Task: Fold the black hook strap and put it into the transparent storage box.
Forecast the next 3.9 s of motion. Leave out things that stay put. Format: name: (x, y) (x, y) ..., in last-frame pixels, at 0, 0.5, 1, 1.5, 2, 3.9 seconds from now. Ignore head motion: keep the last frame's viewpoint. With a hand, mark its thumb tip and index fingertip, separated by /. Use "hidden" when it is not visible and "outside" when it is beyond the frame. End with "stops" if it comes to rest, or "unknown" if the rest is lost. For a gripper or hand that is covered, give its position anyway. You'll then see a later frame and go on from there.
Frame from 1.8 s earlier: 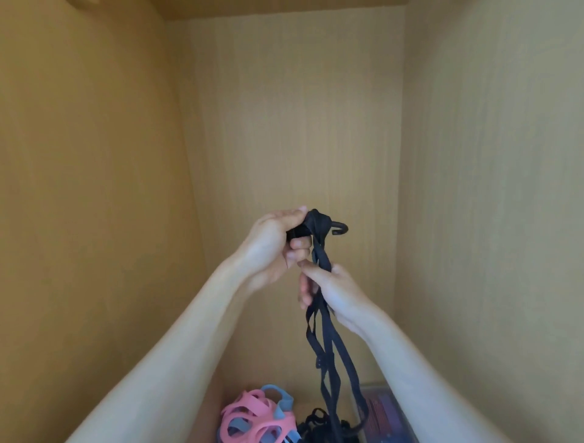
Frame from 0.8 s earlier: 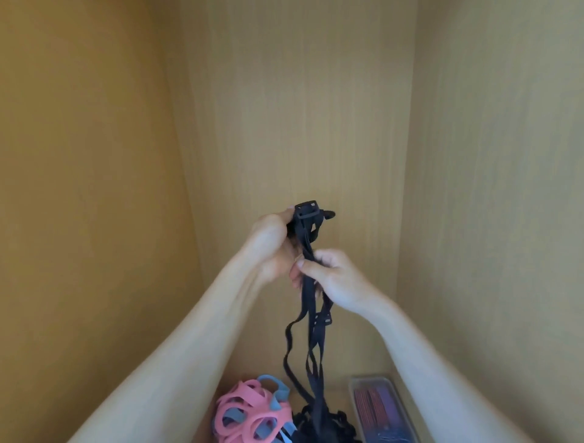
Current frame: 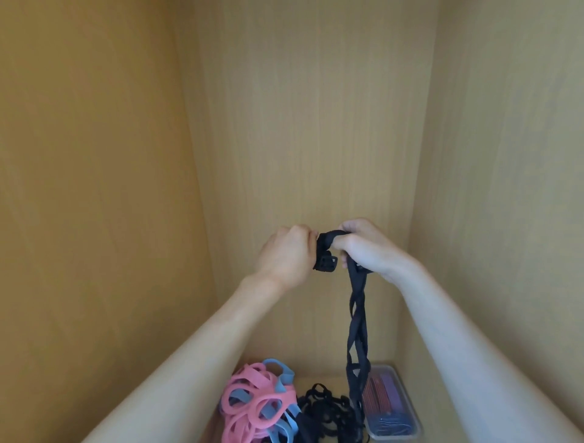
black hook strap: (351, 265) (344, 266) (317, 251) (324, 238) (332, 294) (311, 300)
left hand: (309, 228)/(304, 252) (318, 255)/(320, 258) (293, 238)/(309, 247) (296, 221)/(296, 234) (314, 298)/(299, 301) (290, 304)/(275, 308)
right hand: (336, 247)/(337, 246) (332, 237)/(333, 234) (309, 265)/(312, 260) (330, 266)/(364, 276) (332, 275)/(345, 274) (330, 286)/(337, 293)

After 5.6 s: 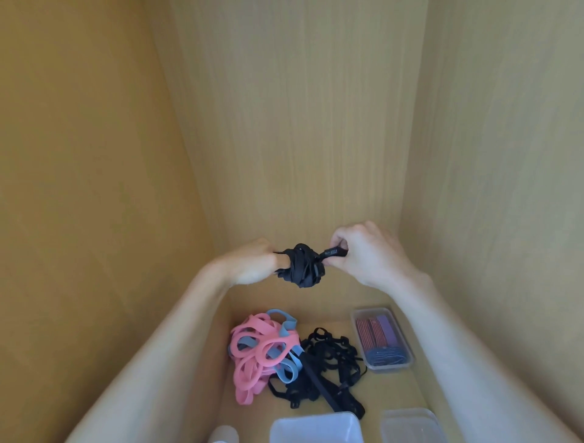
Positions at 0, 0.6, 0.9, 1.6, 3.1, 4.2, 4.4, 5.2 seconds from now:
black hook strap: (303, 265) (302, 262) (302, 275) (292, 358) outside outside outside outside
left hand: (288, 261)/(274, 266) (289, 266)/(275, 276) (297, 277)/(289, 291) (288, 363)/(285, 376) outside/(277, 420) outside/(290, 430) outside/(289, 428) outside/(288, 425)
right hand: (322, 258)/(331, 252) (323, 270)/(314, 250) (303, 298)/(309, 255) (300, 365)/(304, 323) outside outside outside (334, 398)/(334, 402)

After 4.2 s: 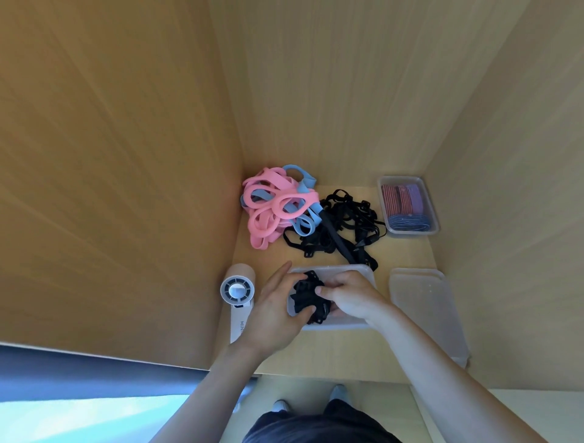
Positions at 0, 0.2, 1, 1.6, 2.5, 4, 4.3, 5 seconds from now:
black hook strap: (309, 298) (314, 298) (327, 294) (333, 298) (354, 291) stops
black hook strap: (345, 222) (345, 222) (345, 222) (350, 223) (350, 220) (387, 97) (393, 51) outside
left hand: (312, 307)/(308, 274) (314, 304)/(306, 272) (316, 303)/(306, 270) (321, 301)/(311, 275) (325, 242)/(326, 230) (315, 175)/(322, 169) (353, 158)/(348, 145) (327, 122)/(333, 149)
right hand: (315, 288)/(314, 295) (314, 289)/(313, 297) (357, 253)/(356, 256) (394, 245)/(381, 232) (376, 206)/(369, 201) outside outside outside

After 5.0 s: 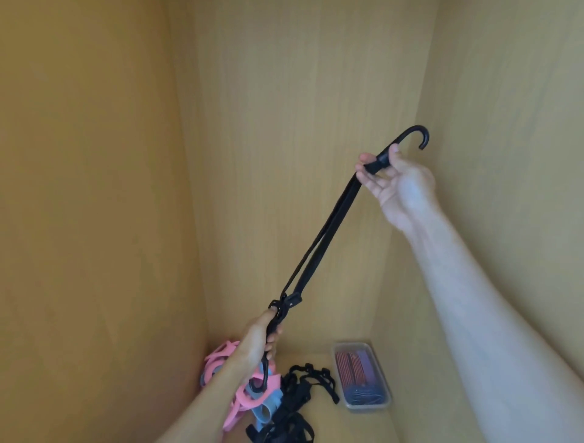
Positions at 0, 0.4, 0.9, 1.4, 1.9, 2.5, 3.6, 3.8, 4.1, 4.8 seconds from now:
black hook strap: (324, 239) (334, 230) (337, 233) (321, 271) (314, 311) (323, 352) (318, 324) (313, 328) (310, 340) (314, 338)
left hand: (274, 309)/(279, 332) (274, 317)/(270, 351) (277, 312)/(269, 329) (283, 303)/(282, 322) (285, 332)/(298, 322) (286, 325)/(286, 304) (298, 310)/(299, 339) (298, 336)/(289, 326) (295, 344)/(303, 334) (291, 323)/(288, 320)
right hand: (388, 149)/(381, 157) (408, 131)/(400, 142) (412, 135)/(405, 141) (344, 200)/(347, 198) (321, 251)/(324, 261) (325, 281)/(329, 295) (315, 319)/(328, 322) (312, 328)/(323, 330) (300, 343)/(319, 335) (306, 341)/(313, 334)

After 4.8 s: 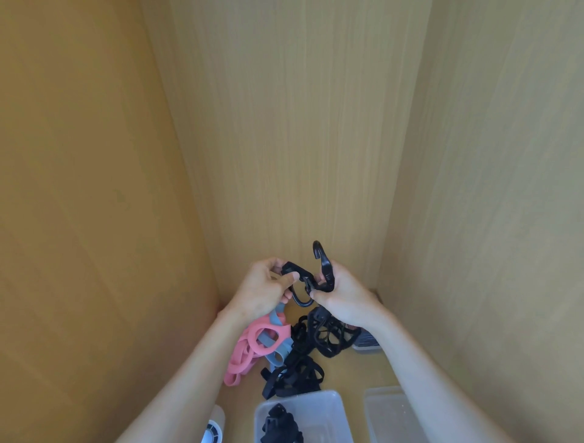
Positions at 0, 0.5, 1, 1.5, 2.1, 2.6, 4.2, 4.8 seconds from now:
black hook strap: (319, 288) (313, 293) (316, 287) (322, 299) (313, 300) (311, 281) (293, 286) (306, 332)
left hand: (296, 274)/(293, 272) (289, 266)/(283, 266) (284, 254)/(276, 254) (294, 274)/(302, 279) (286, 284)/(277, 289) (264, 269)/(266, 268) (264, 278)/(262, 279) (304, 325)/(297, 326)
right hand: (312, 290)/(318, 283) (304, 289)/(306, 288) (306, 296)/(320, 311) (328, 305)/(345, 309) (314, 310)/(330, 304) (328, 300)/(345, 299) (313, 324)/(321, 322) (322, 345)/(329, 324)

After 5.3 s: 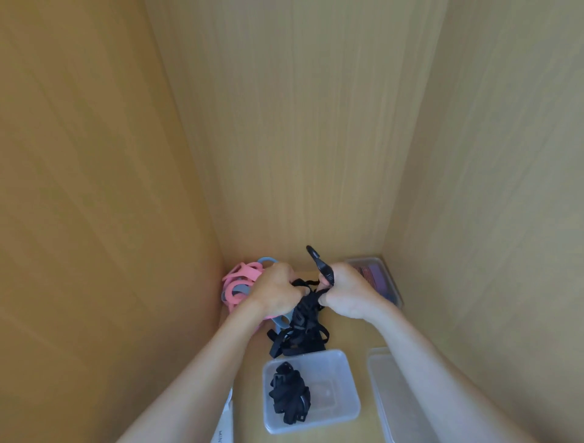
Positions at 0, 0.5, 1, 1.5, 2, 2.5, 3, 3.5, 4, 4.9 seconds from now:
black hook strap: (310, 294) (307, 260) (322, 255) (322, 297) (316, 298) (313, 315) (329, 361) (324, 377) (322, 385) (322, 390)
left hand: (306, 288)/(294, 294) (295, 262)/(300, 265) (304, 257)/(314, 255) (315, 281)/(313, 282) (309, 281)/(306, 285) (307, 303)/(300, 318) (264, 344)/(275, 337) (297, 401)/(295, 365) stops
right hand: (328, 297)/(330, 289) (315, 277)/(324, 280) (326, 265)/(314, 256) (325, 277)/(311, 276) (326, 279)/(313, 281) (300, 342)/(313, 286) (317, 376)/(330, 333) (312, 388)/(331, 349) (313, 405)/(336, 370) (332, 380)/(326, 363)

